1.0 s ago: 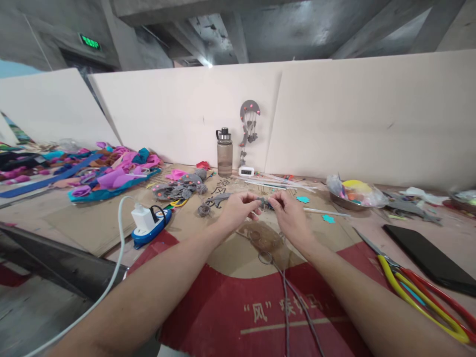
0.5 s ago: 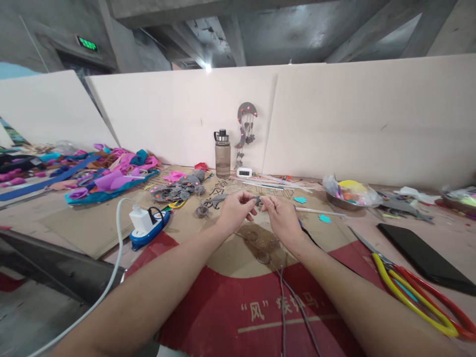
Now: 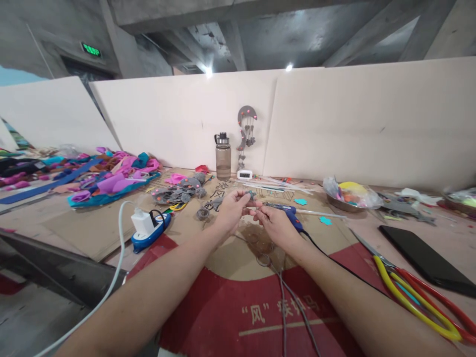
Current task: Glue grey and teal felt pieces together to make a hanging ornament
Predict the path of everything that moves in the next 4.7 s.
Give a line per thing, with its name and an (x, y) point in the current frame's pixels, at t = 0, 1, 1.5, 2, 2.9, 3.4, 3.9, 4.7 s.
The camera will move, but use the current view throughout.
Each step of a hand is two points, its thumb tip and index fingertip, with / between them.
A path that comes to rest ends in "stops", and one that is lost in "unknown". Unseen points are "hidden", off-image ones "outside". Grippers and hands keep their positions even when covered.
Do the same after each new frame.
grey and teal felt star with cord: (251, 201) (241, 193) (240, 193) (241, 193) (241, 193) (242, 194) (242, 189) (248, 193)
blue hot glue gun: (289, 213) (277, 185) (268, 191) (267, 192) (269, 191) (280, 208) (288, 208) (288, 208)
left hand: (253, 194)/(249, 196) (242, 191)/(239, 192) (242, 192)/(239, 193) (243, 192)/(239, 194) (241, 191)/(237, 192) (245, 192)/(240, 194) (241, 187)/(240, 189) (251, 193)/(250, 193)
right hand: (257, 212)/(256, 222) (272, 203)/(275, 195) (269, 206)/(267, 193) (269, 207)/(267, 193) (270, 206)/(270, 193) (280, 204)/(286, 204) (246, 199)/(251, 188) (255, 187)/(255, 197)

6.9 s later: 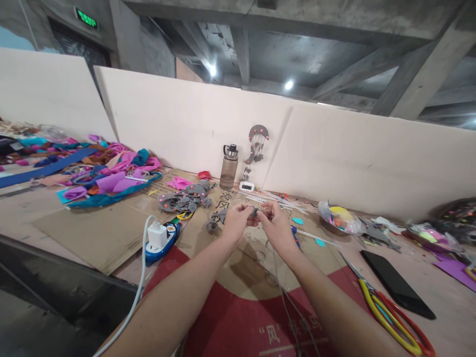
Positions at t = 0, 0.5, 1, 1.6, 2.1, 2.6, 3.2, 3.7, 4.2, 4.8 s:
grey and teal felt star with cord: (255, 211) (261, 214) (261, 214) (262, 215) (263, 214) (267, 218) (266, 218) (266, 218) (264, 219) (250, 206)
left hand: (257, 207)/(253, 210) (264, 211)/(260, 212) (262, 211)/(259, 211) (262, 212)/(260, 212) (262, 212)/(259, 213) (268, 218)/(264, 216) (269, 217)/(261, 218) (270, 219)/(261, 216) (267, 217)/(261, 219) (252, 205)/(243, 203)
right hand: (260, 211)/(262, 208) (265, 212)/(264, 211) (265, 213)/(264, 213) (266, 212)/(265, 213) (266, 214)/(268, 210) (271, 216)/(270, 220) (272, 219)/(272, 215) (270, 219)/(269, 220) (270, 221)/(271, 217) (275, 225)/(271, 224)

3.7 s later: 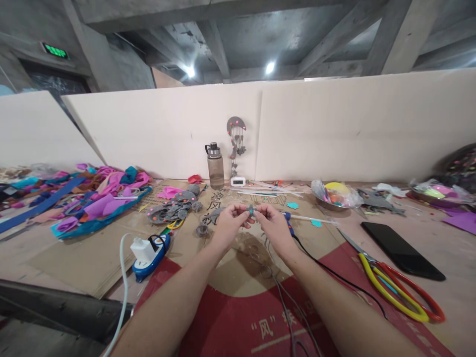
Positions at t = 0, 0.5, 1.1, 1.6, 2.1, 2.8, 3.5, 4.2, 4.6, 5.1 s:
grey and teal felt star with cord: (251, 211) (249, 212) (233, 203) (239, 206) (242, 211) (241, 207) (238, 202) stops
blue hot glue gun: (287, 218) (287, 218) (287, 218) (287, 218) (287, 218) (277, 215) (274, 196) (264, 206) stops
left hand: (253, 212)/(246, 210) (251, 211)/(247, 213) (234, 202)/(227, 201) (240, 207)/(233, 206) (242, 212)/(236, 210) (242, 206)/(235, 206) (239, 205)/(233, 204) stops
right hand: (254, 212)/(256, 213) (255, 213)/(257, 209) (260, 217)/(257, 217) (253, 207)/(248, 205) (250, 206)/(247, 208) (275, 217)/(280, 220) (269, 211)/(269, 207) (262, 219)/(259, 214) stops

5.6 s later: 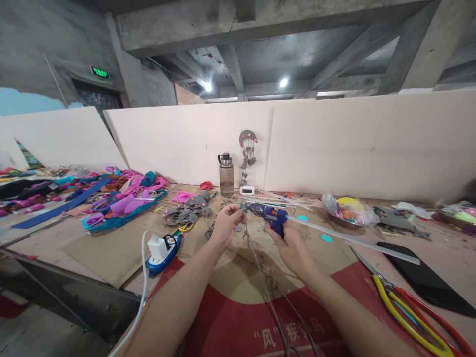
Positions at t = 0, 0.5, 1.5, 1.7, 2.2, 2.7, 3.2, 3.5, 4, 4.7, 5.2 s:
grey and teal felt star with cord: (244, 208) (243, 208) (254, 215) (256, 217) (261, 218) (261, 218) (261, 222) stops
blue hot glue gun: (273, 215) (271, 218) (294, 225) (301, 230) stops
left hand: (245, 210)/(239, 209) (245, 210)/(238, 209) (255, 218)/(250, 216) (256, 221)/(253, 217) (262, 222)/(261, 220) (261, 220)/(258, 223) (260, 223)/(258, 225) (260, 224)/(257, 225) (259, 228)/(258, 230) (260, 225)/(257, 226) (263, 225)/(259, 225)
right hand: (271, 228)/(268, 222) (270, 229)/(267, 222) (296, 224)/(299, 225) (268, 218)/(273, 218) (265, 222)/(268, 221) (266, 223)/(268, 219) (267, 224)/(267, 220) (267, 225)/(265, 220) (267, 226)/(264, 223) (270, 224)/(268, 229) (268, 222)/(268, 231)

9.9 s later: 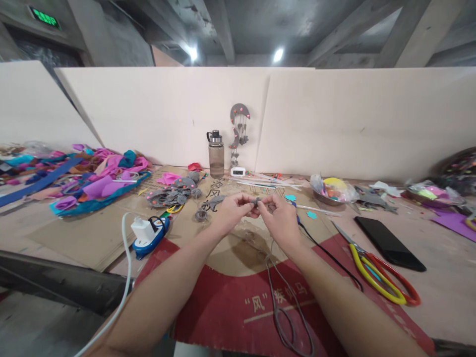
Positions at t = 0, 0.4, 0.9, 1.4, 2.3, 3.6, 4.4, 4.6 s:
left hand: (257, 205)/(256, 203) (254, 206)/(253, 205) (254, 203)/(250, 198) (246, 203)/(247, 201) (243, 198)/(244, 208) (258, 209)/(255, 210) (253, 207)/(251, 209) (257, 208)/(255, 211)

